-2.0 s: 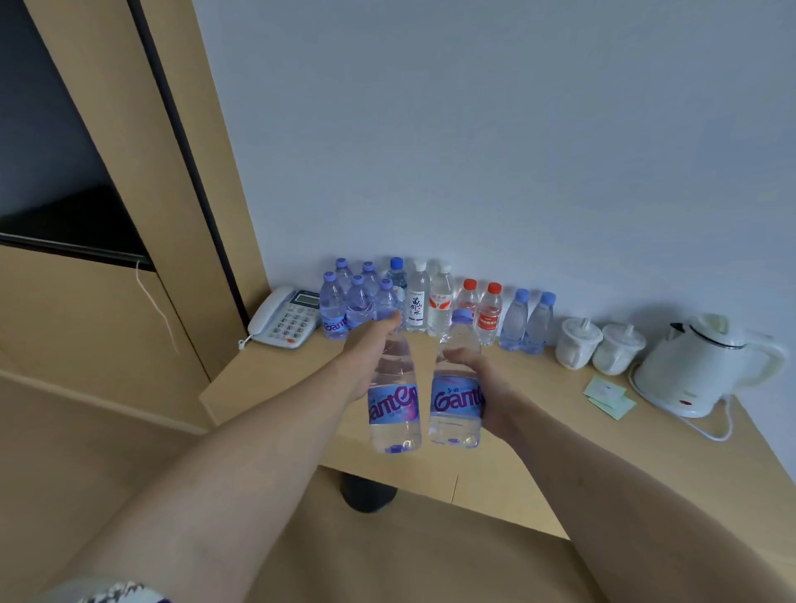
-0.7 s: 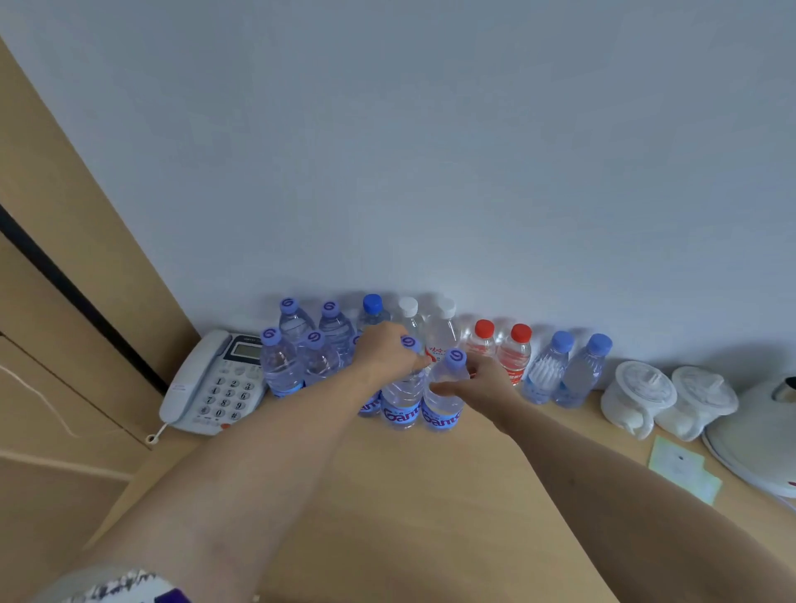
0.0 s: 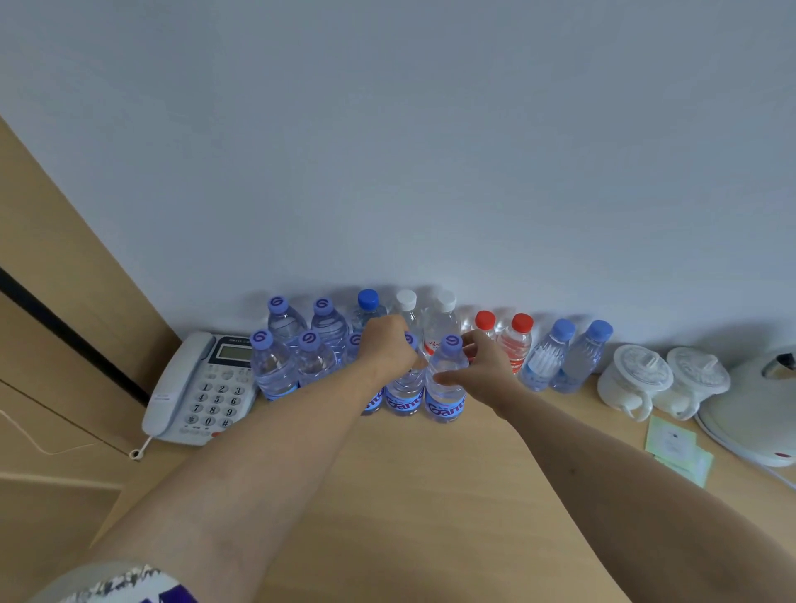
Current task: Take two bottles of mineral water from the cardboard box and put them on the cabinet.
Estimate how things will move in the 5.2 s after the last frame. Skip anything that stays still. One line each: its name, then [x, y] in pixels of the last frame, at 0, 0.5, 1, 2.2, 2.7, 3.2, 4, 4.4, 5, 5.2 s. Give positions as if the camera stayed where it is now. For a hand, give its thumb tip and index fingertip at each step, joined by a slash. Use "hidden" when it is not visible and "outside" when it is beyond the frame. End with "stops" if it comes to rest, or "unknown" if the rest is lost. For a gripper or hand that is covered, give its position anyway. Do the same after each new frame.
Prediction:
Ganten water bottle: [405, 380] [403, 390] [394, 401] hidden hidden hidden hidden hidden hidden hidden
Ganten water bottle: [445, 380] [445, 388] [438, 411] hidden hidden hidden hidden hidden hidden hidden
left hand: [425, 361]/[403, 345] [426, 351]/[414, 322] [480, 369]/[474, 339] unknown
right hand: [438, 380]/[456, 349] [442, 385]/[459, 349] [494, 422]/[535, 373] unknown

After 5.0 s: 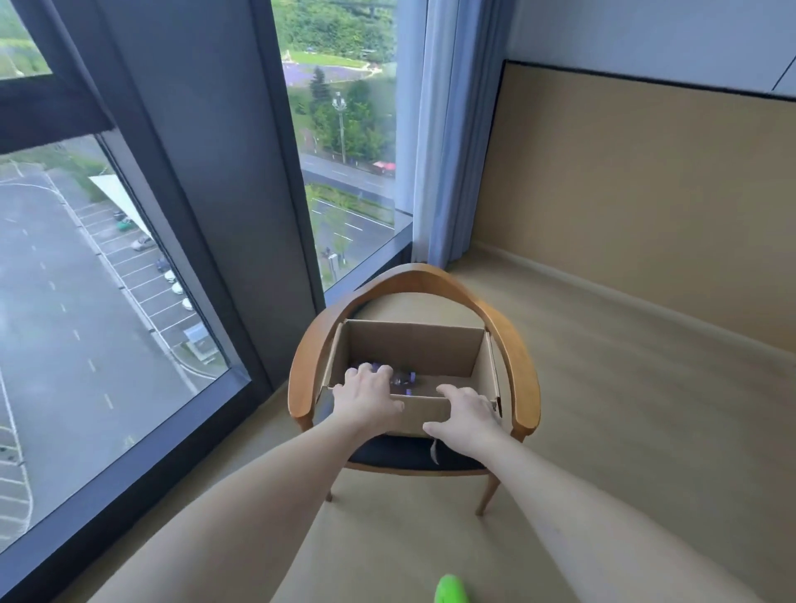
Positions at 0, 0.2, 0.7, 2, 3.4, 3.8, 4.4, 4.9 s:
Ganten water bottle: hidden hidden [389, 363] [382, 380] [222, 326] outside hidden hidden
Ganten water bottle: hidden [430, 388] [430, 388] [442, 404] [272, 312] [86, 592] hidden hidden
left hand: [400, 399]/[391, 374] [398, 371]/[389, 355] [394, 364]/[383, 355] [374, 389]/[382, 371] [243, 306]/[236, 311] outside unknown
right hand: [422, 419]/[437, 385] [418, 384]/[430, 360] [423, 380]/[431, 370] [436, 410]/[433, 395] [249, 311]/[243, 323] outside unknown

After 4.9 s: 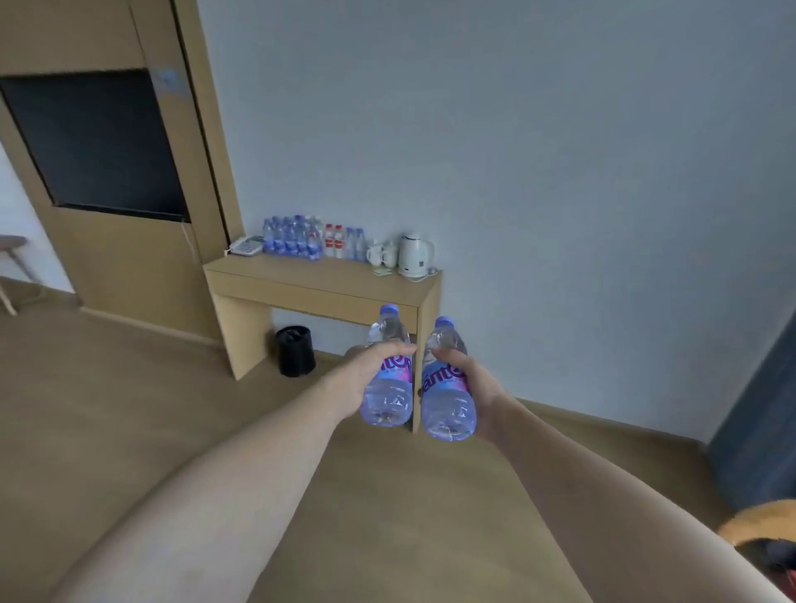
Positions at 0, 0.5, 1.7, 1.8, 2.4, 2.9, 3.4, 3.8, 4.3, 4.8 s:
Ganten water bottle: [388, 369] [313, 294] [293, 214] [297, 212] [306, 215] [310, 219] [317, 225] stops
Ganten water bottle: [446, 382] [356, 304] [314, 222] [318, 220] [323, 221] [323, 221] [332, 231] stops
left hand: [420, 353]/[410, 365] [336, 290]/[330, 300] [304, 206]/[306, 224] [304, 202]/[309, 221] [320, 213]/[318, 223] [330, 220]/[330, 224] [332, 235]/[333, 230] stops
right hand: [427, 358]/[423, 369] [343, 292]/[346, 304] [310, 220]/[315, 225] [313, 217]/[317, 225] [324, 219]/[325, 226] [326, 217]/[333, 227] [332, 237]/[341, 237] [339, 239]/[344, 237] stops

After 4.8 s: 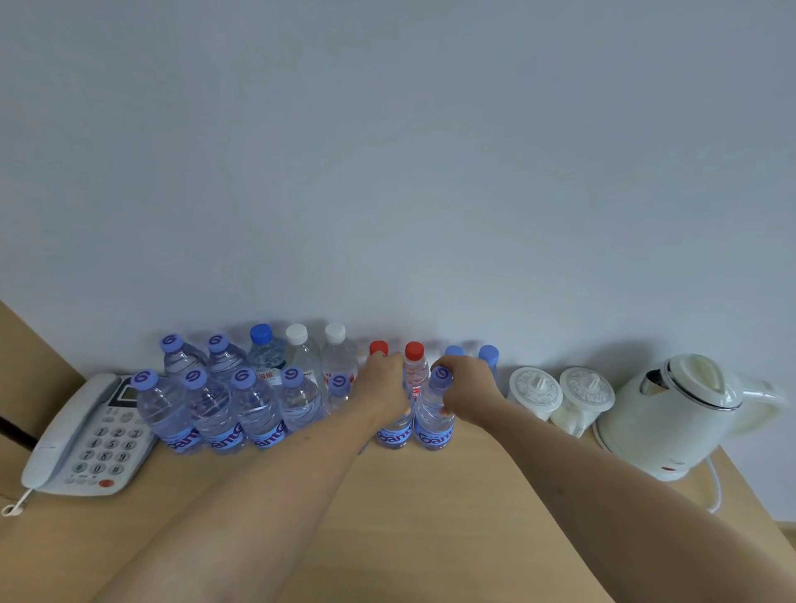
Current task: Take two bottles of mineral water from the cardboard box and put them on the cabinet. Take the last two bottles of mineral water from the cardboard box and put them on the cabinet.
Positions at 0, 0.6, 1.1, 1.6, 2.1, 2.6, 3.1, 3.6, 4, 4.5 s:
Ganten water bottle: [396, 413] [395, 429] [395, 429] hidden hidden hidden hidden hidden hidden hidden
left hand: [400, 396]/[398, 376] [451, 372]/[451, 342] [745, 538]/[732, 475] unknown
right hand: [454, 400]/[436, 376] [493, 406]/[495, 368] [751, 583]/outside unknown

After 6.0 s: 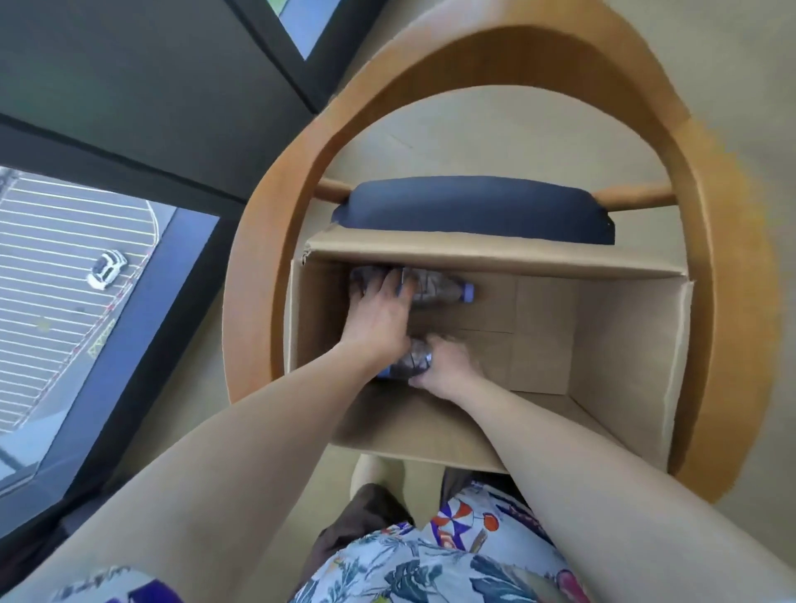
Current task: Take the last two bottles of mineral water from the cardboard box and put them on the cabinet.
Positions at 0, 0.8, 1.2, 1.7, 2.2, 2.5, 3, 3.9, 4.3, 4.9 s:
Ganten water bottle: [410, 287] [412, 325] [366, 342] outside hidden hidden hidden hidden hidden hidden
Ganten water bottle: [404, 361] [402, 377] [409, 379] [356, 310] hidden hidden hidden hidden hidden outside
left hand: [402, 330]/[406, 274] [395, 357]/[399, 306] [381, 377]/[377, 323] unknown
right hand: [404, 383]/[422, 348] [400, 403]/[412, 367] [413, 367]/[426, 346] [581, 75]/[429, 186] unknown

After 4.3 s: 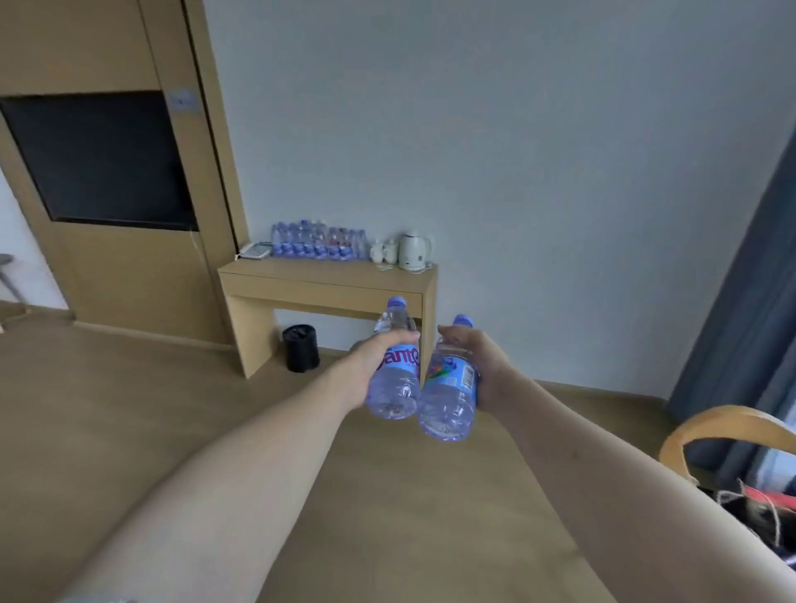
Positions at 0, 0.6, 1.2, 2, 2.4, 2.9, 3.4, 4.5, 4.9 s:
Ganten water bottle: [394, 362] [326, 293] [297, 258] [307, 231] [316, 232] [324, 229] [332, 237] [334, 240] [313, 236]
Ganten water bottle: [450, 382] [365, 301] [320, 262] [324, 233] [329, 234] [333, 231] [347, 236] [352, 238] [348, 231]
left hand: [424, 341]/[416, 357] [343, 277]/[339, 289] [310, 245]/[308, 258] [308, 209]/[315, 230] [323, 219]/[324, 228] [331, 219]/[334, 227] [339, 230]/[340, 234] [338, 238]/[342, 237] [317, 234]/[319, 231]
right hand: [434, 339]/[440, 353] [351, 278]/[356, 288] [318, 246]/[323, 255] [327, 216]/[325, 226] [330, 219]/[330, 229] [338, 219]/[343, 225] [348, 232]/[353, 235] [351, 233]/[362, 237] [333, 229]/[340, 230]

